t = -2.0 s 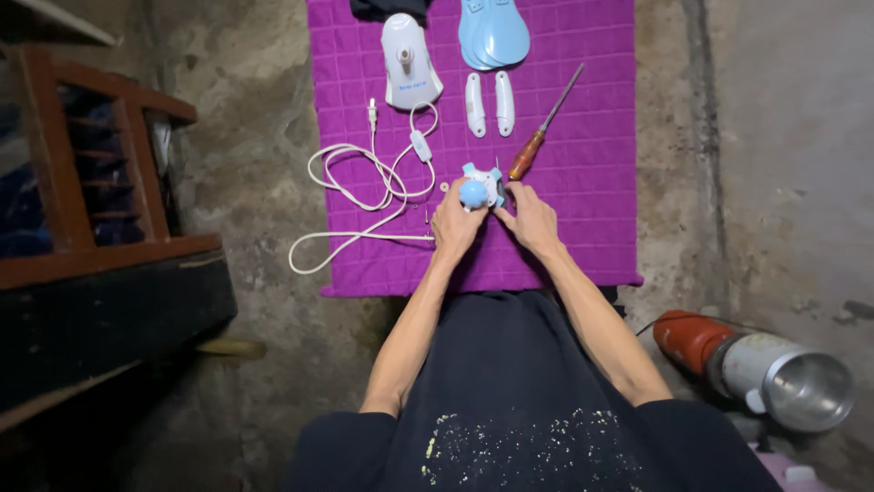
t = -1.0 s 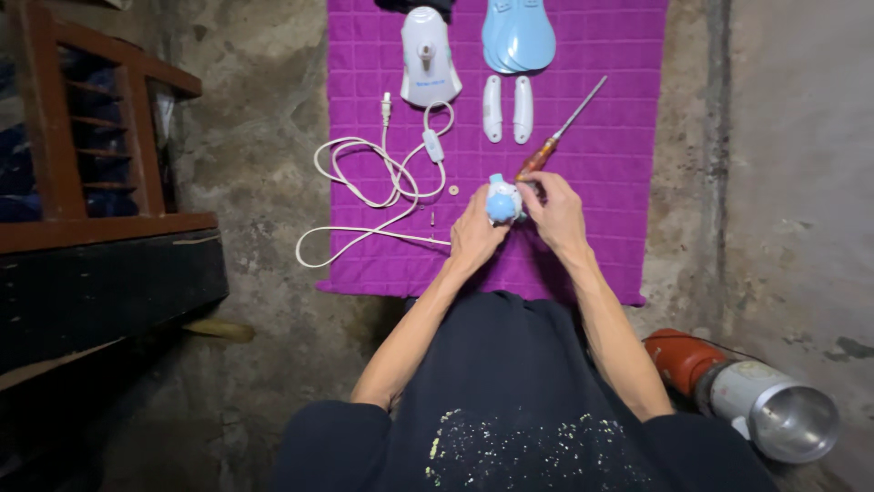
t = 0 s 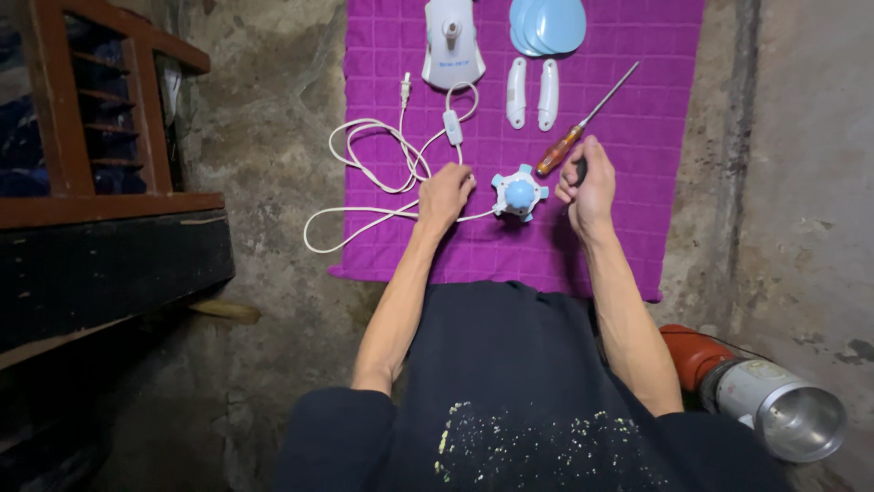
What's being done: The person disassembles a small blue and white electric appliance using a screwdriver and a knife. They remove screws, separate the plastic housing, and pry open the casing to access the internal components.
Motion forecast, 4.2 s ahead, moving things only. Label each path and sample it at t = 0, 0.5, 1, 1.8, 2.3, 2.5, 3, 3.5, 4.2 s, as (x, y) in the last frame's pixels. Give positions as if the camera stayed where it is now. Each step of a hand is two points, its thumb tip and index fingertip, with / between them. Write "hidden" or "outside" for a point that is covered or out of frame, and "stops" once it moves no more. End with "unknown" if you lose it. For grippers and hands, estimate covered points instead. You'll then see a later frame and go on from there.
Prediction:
small black-handled screwdriver: (580, 169) (475, 193) (489, 193) (475, 168) hidden hidden hidden hidden (445, 154)
left hand: (474, 180)/(469, 174) (435, 194)/(430, 187) (444, 182)/(439, 179) (388, 108)/(389, 100) (457, 213)/(446, 211) (450, 207)/(447, 203) (437, 150)/(434, 146) (388, 64)/(377, 57) (436, 162)/(424, 159)
right hand: (595, 142)/(578, 159) (461, 202)/(467, 195) (470, 196)/(472, 195) (459, 174)/(463, 167) (460, 194)/(451, 188) (454, 191)/(454, 184) (426, 128)/(435, 115) (393, 62)/(391, 55) (443, 164)/(444, 154)

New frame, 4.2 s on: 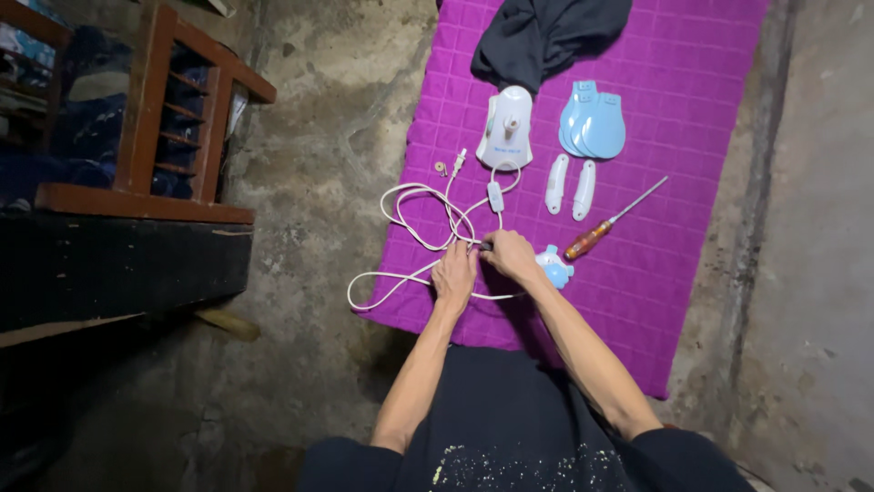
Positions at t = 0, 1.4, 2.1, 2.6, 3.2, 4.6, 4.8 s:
blue and white fan motor hub: (552, 269) (552, 269) (552, 269) (552, 292) stops
small black-handled screwdriver: (485, 246) (602, 288) (614, 292) (605, 306) (590, 302) hidden hidden
left hand: (475, 251)/(464, 246) (434, 201)/(435, 179) (441, 219)/(429, 181) (552, 308)/(550, 274) (548, 316)/(547, 282) (549, 310)/(554, 287) (545, 309)/(557, 290)
right hand: (482, 255)/(484, 245) (599, 280)/(594, 281) (601, 285)/(605, 286) (596, 299)/(597, 293) (583, 297)/(586, 296) (575, 298)/(578, 280) (569, 296)/(578, 283)

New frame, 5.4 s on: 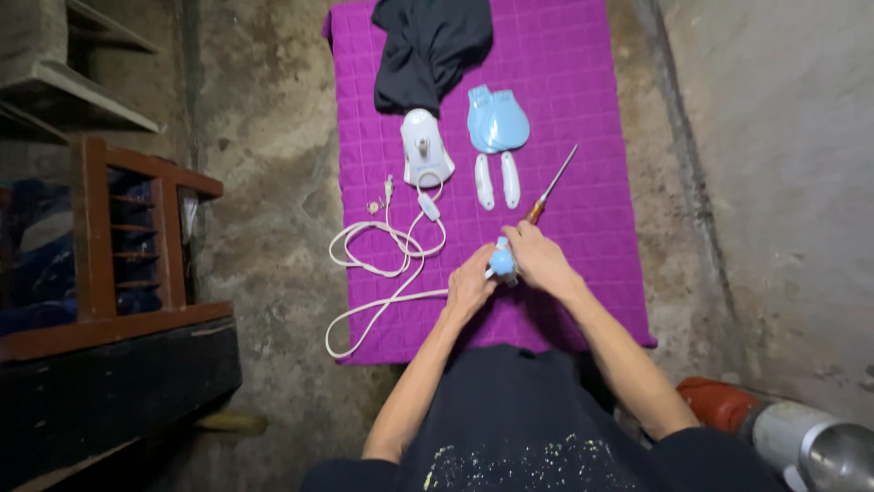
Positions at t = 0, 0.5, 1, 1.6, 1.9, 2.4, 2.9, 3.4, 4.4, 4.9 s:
right hand: (509, 253)/(508, 229) (515, 244)/(517, 224) (517, 244)/(507, 224) (522, 248)/(522, 248) (530, 250)/(527, 246) (518, 249)/(526, 244) (522, 247)/(527, 241) (529, 243)/(529, 242) (522, 244)/(531, 236) (510, 227)/(528, 246)

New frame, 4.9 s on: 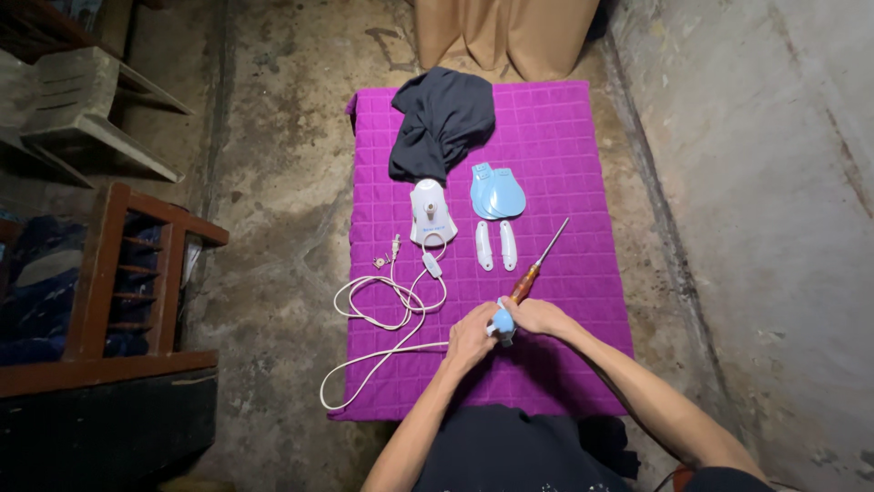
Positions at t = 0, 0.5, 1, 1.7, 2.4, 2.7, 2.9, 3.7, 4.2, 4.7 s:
right hand: (506, 299)/(521, 320) (518, 322)/(532, 330) (513, 315)/(522, 306) (514, 328)/(515, 321) (518, 329)/(515, 316) (524, 304)/(518, 297) (523, 311)/(537, 313) (518, 319)/(517, 308) (511, 327)/(513, 319) (526, 309)/(531, 306)

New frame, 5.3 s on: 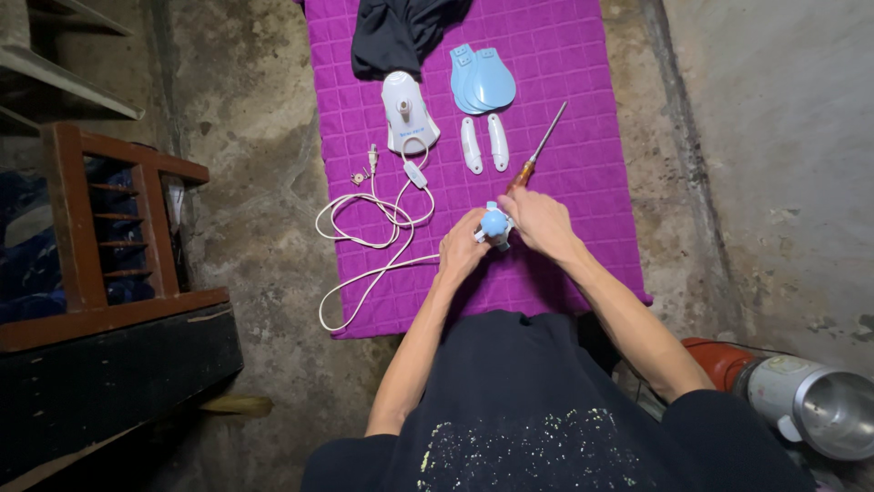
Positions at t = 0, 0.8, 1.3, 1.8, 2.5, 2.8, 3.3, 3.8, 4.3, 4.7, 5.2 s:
right hand: (505, 205)/(515, 205) (507, 212)/(506, 200) (501, 213)/(495, 193) (519, 213)/(504, 191) (521, 229)/(525, 222) (522, 224)/(524, 221) (517, 235)/(532, 237) (514, 232)/(526, 235) (531, 237)/(539, 236) (534, 249)/(537, 240) (516, 217)/(532, 201)

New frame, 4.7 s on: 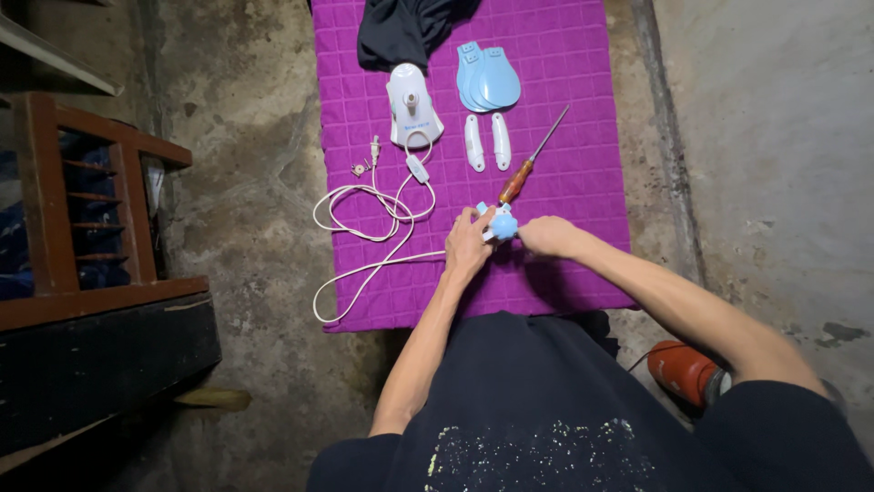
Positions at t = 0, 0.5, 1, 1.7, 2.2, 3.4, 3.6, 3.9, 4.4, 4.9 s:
blue and white fan motor hub: (501, 224) (501, 218) (500, 217) (502, 218) (504, 213) (499, 202) (500, 199) (500, 200) (498, 210) (493, 215)
left hand: (493, 241)/(494, 208) (490, 236)/(493, 203) (492, 239)/(493, 204) (492, 236)/(494, 202) (491, 234)/(496, 199) (498, 220)/(490, 193) (500, 219)/(491, 189) (497, 221)/(492, 190) (495, 234)/(492, 197) (487, 237)/(490, 203)
right hand: (530, 255)/(533, 245) (517, 221)/(533, 207) (513, 229)/(525, 224) (525, 237)/(528, 224) (523, 216)/(532, 210) (530, 211)/(526, 211) (521, 208)/(522, 187) (519, 207)/(517, 192) (515, 205)/(537, 192) (507, 215)/(527, 209)

